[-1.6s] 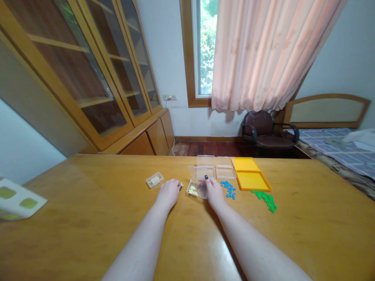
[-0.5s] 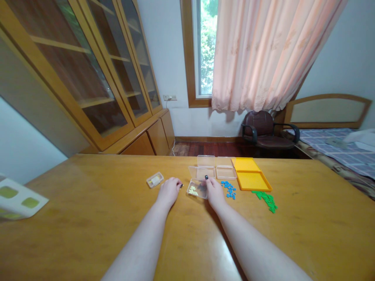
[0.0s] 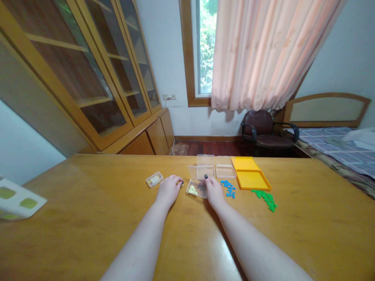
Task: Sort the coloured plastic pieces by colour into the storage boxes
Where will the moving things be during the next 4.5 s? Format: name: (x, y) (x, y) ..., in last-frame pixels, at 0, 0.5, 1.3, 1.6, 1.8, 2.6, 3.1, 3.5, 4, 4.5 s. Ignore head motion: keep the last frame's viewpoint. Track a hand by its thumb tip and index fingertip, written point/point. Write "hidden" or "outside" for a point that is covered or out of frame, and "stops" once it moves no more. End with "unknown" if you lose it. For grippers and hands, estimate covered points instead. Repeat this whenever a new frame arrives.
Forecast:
left hand: (181, 183)/(183, 183) (181, 184)/(181, 186) (178, 182)/(178, 182) (179, 183)/(179, 184) (179, 183)/(178, 184) (175, 184)/(175, 185) (176, 185)/(177, 186) (182, 181)/(184, 181) (176, 183)/(178, 182) (178, 185)/(178, 186)

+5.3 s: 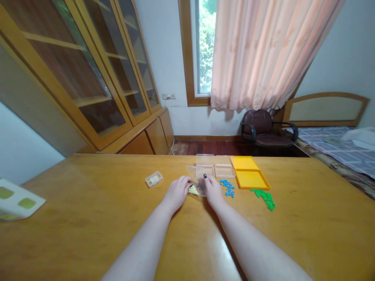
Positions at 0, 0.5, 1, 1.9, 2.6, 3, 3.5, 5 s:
left hand: (187, 184)/(190, 181) (172, 185)/(172, 185) (173, 185)/(173, 187) (187, 186)/(191, 179) (162, 188)/(162, 189) (167, 193)/(166, 195) (164, 187)/(165, 189) (166, 194)/(165, 196)

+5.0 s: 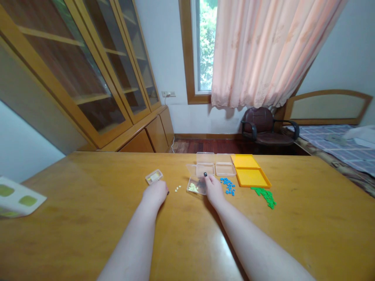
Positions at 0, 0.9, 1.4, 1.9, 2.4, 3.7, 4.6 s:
small pale yellow plastic pieces: (176, 190) (176, 190) (176, 190) (176, 190) (177, 190) (188, 184) hidden
left hand: (166, 191)/(165, 194) (177, 183)/(177, 185) (179, 184)/(178, 186) (175, 182)/(175, 184) (177, 190)/(175, 192) (186, 184)/(188, 183) (176, 187)/(175, 189)

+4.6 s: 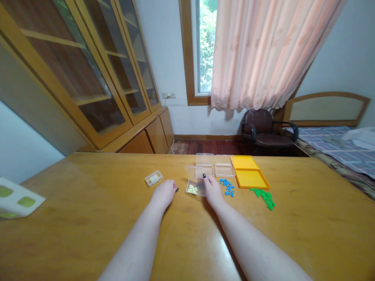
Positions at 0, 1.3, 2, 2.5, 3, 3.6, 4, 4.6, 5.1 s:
clear plastic box with hinged lid: (196, 186) (195, 184) (195, 184) (193, 186) (195, 181) (193, 180) (192, 180) (173, 175) (177, 175)
left hand: (176, 188)/(175, 190) (193, 192)/(186, 168) (192, 192)/(185, 171) (183, 185)/(185, 177) (187, 181)/(186, 185) (186, 180)/(185, 172) (189, 186)/(184, 168) (175, 177)/(166, 168) (182, 182)/(180, 172)
right hand: (204, 176)/(200, 182) (206, 175)/(199, 178) (208, 172)/(196, 175) (199, 178)/(194, 178) (196, 181)/(194, 177) (193, 185)/(195, 186) (192, 184)/(193, 188) (197, 180)/(194, 184) (210, 174)/(205, 180)

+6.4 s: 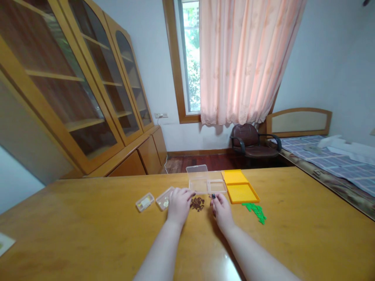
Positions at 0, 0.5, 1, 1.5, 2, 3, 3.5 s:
clear plastic box with hinged lid: (198, 182) (207, 199) (214, 193) (215, 193) (209, 199) (210, 196) (208, 202)
left hand: (192, 197)/(196, 195) (196, 207)/(200, 207) (189, 203)/(191, 200) (189, 203)/(189, 203) (193, 198)/(194, 197) (189, 206)/(188, 207) (197, 203)/(199, 201)
right hand: (212, 196)/(211, 199) (214, 193)/(211, 188) (222, 190)/(219, 188) (221, 191)/(218, 189) (215, 193)/(212, 192) (217, 191)/(214, 192) (213, 193)/(210, 194)

